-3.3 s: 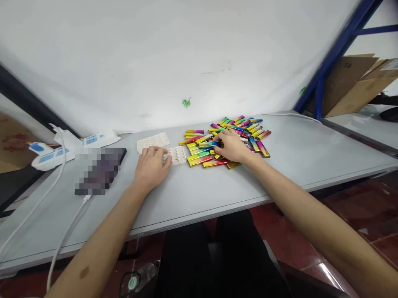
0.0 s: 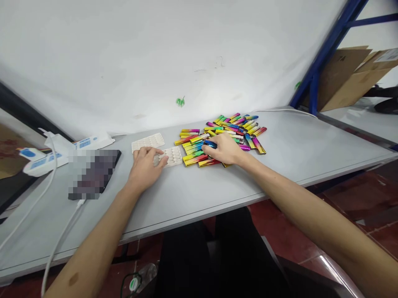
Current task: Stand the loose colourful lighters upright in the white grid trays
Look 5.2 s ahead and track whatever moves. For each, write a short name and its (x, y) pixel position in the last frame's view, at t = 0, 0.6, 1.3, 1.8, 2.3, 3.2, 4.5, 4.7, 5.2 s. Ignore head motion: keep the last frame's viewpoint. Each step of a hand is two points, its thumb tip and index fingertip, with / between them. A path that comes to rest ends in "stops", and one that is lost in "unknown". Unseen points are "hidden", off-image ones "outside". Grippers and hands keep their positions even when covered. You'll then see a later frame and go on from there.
white grid tray: (167, 157) (165, 149) (204, 180) (204, 180) (205, 179) (193, 183) stops
blue and gold lighter: (211, 145) (208, 137) (192, 154) (185, 160) (185, 162) (172, 168) stops
red and gold lighter: hidden hidden hidden hidden hidden (205, 158) (208, 148) (207, 146) (210, 147)
left hand: (166, 157)/(163, 154) (171, 160)/(161, 147) (195, 198)/(187, 172) (197, 199)/(189, 170) (197, 198)/(185, 175) (186, 202)/(171, 182) (186, 199)/(173, 180) stops
right hand: (203, 147)/(218, 150) (207, 138)/(215, 142) (191, 157)/(194, 150) (185, 165)/(187, 158) (185, 168)/(188, 162) (201, 165)/(205, 159) (201, 135)/(205, 151) (197, 140)/(202, 147) (204, 135)/(217, 150)

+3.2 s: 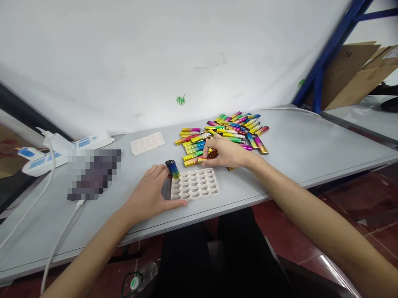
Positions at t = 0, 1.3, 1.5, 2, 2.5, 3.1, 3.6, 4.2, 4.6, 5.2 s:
red and gold lighter: (206, 158) (210, 148) (208, 146) (212, 147) (210, 148) (186, 162) (182, 166) stops
red and gold lighter: (191, 161) (191, 161) (191, 161) (191, 161) (191, 161) (195, 160) (197, 159) (196, 155) (203, 142) (207, 152)
right hand: (202, 165)/(206, 159) (202, 134)/(206, 151) (198, 140)/(203, 147) (206, 134)/(219, 150) (204, 135)/(214, 153) (187, 164)/(187, 156) (192, 160)/(193, 163) (199, 154)/(202, 153) (195, 142)/(199, 143) (198, 141)/(215, 154)

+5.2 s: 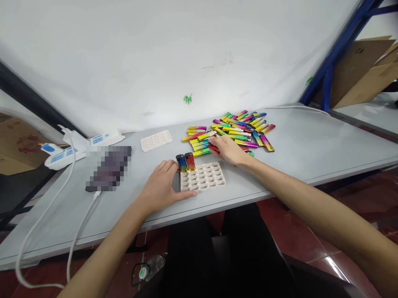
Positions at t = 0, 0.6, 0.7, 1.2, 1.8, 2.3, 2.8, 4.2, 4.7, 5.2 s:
red and gold lighter: (214, 148) (211, 146) (206, 147) (199, 157) stops
green and gold lighter: hidden hidden hidden hidden (209, 152) (213, 136) (218, 141) (203, 152) (204, 156) (204, 155)
right hand: (206, 138)/(222, 150) (206, 136)/(209, 154) (202, 144)/(204, 154) (198, 160)/(205, 158) (204, 157)/(205, 152) (208, 137)/(214, 137) (214, 129)/(224, 146) (200, 155)/(211, 150) (203, 154)/(210, 154) (217, 147)/(216, 145)

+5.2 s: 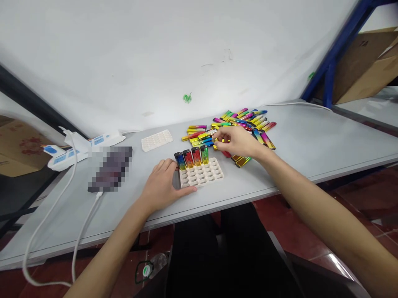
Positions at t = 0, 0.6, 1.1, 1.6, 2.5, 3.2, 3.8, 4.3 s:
white grid tray: (201, 172) (201, 172) (202, 172) (202, 172) (201, 172) (199, 171) (205, 160) (205, 161)
red and gold lighter: (226, 153) (214, 136) (219, 141) (221, 142) (212, 143) (212, 151) (218, 142) (218, 142)
green and gold lighter: (243, 161) (243, 161) (243, 161) (243, 161) (243, 161) (243, 161) (240, 155) (243, 130)
left hand: (196, 187)/(181, 174) (196, 187)/(181, 173) (196, 188)/(181, 173) (196, 187)/(181, 172) (196, 187)/(181, 174) (195, 186)/(180, 172) (194, 173)/(191, 159) (173, 131)/(174, 135)
right hand: (218, 146)/(217, 144) (214, 140)/(218, 136) (211, 132)/(214, 146) (215, 132)/(222, 147) (211, 143)/(213, 145) (213, 155)/(218, 155) (246, 154)/(237, 149) (237, 128)/(239, 129)

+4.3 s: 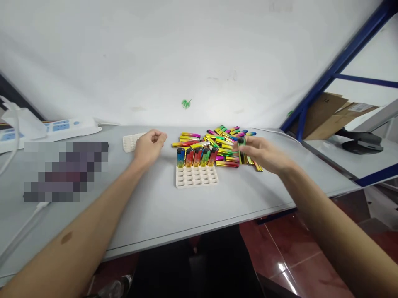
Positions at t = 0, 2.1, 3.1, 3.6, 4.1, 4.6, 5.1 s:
green and gold lighter: (242, 151) (231, 146) (181, 164) stops
red and gold lighter: (228, 164) (228, 164) (228, 164) (231, 164) (234, 163) (231, 157) (235, 157)
left hand: (166, 136)/(166, 139) (184, 147)/(186, 152) (182, 171)/(183, 167) (186, 173)/(187, 161) (188, 172)/(184, 165) stops
right hand: (236, 147)/(236, 148) (233, 132)/(223, 149) (178, 166)/(183, 160) (223, 149)/(219, 148) (234, 165)/(236, 166) (230, 145)/(225, 158) (234, 145)/(235, 163)

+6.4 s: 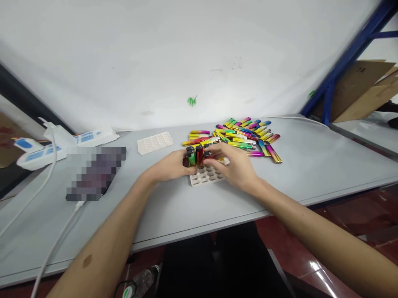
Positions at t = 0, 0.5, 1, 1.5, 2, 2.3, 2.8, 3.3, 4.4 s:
magenta and gold lighter: (272, 152) (272, 152) (264, 153) (249, 134) (244, 143) (241, 147) (246, 149) (247, 149) (209, 156)
left hand: (198, 170)/(200, 162) (207, 168)/(204, 158) (205, 166)/(198, 160) (201, 168)/(197, 160) (203, 171)/(199, 160) (203, 170)/(199, 160) (204, 169)/(199, 160) stops
right hand: (205, 161)/(204, 153) (199, 162)/(206, 159) (253, 154)/(257, 152) (242, 132)/(245, 135) unknown

